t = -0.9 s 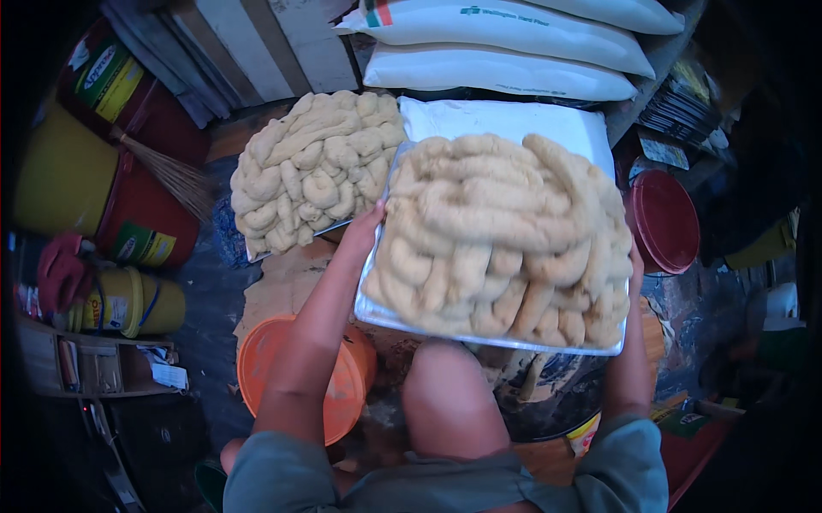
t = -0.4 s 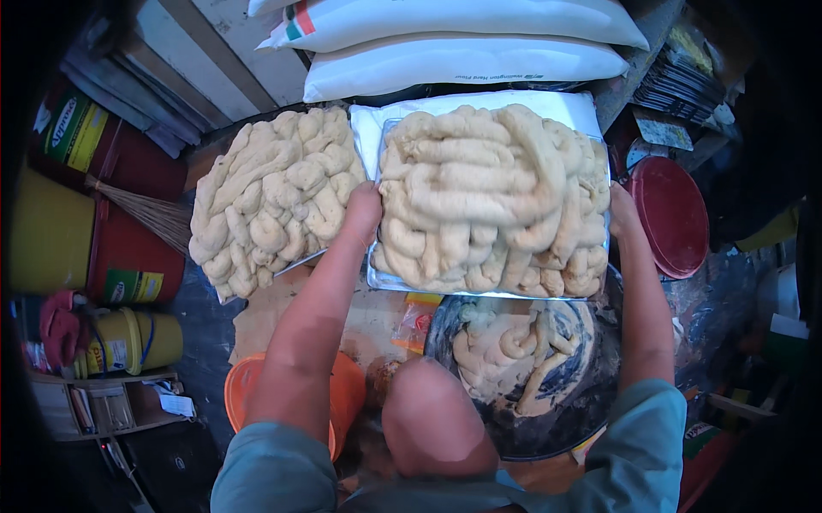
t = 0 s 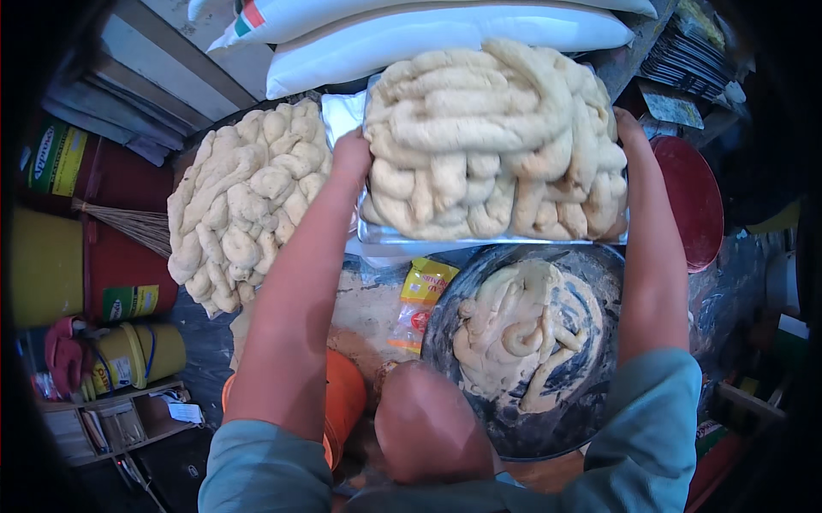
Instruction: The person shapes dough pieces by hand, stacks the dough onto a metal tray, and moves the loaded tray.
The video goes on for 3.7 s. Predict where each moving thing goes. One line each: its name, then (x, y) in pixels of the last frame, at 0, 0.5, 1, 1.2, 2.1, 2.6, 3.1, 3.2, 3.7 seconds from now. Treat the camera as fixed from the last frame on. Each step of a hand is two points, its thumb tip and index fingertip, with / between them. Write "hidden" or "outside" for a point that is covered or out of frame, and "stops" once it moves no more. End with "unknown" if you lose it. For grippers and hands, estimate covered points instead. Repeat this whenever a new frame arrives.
metal tray piled with long dough rolls: (495, 147) (478, 138) (493, 136) (492, 136) (491, 155) stops
left hand: (376, 135)/(383, 127) (372, 134)/(373, 124) (377, 131)/(384, 123) (382, 138)/(381, 133) (309, 453)/(301, 434) (322, 481)/(317, 465) outside outside outside
right hand: (605, 108)/(594, 108) (605, 128)/(633, 113) (526, 207)/(522, 186) (527, 206)/(519, 181) (531, 218)/(528, 167) (439, 299)/(432, 245) (293, 488)/(264, 464) (290, 507)/(262, 488) outside

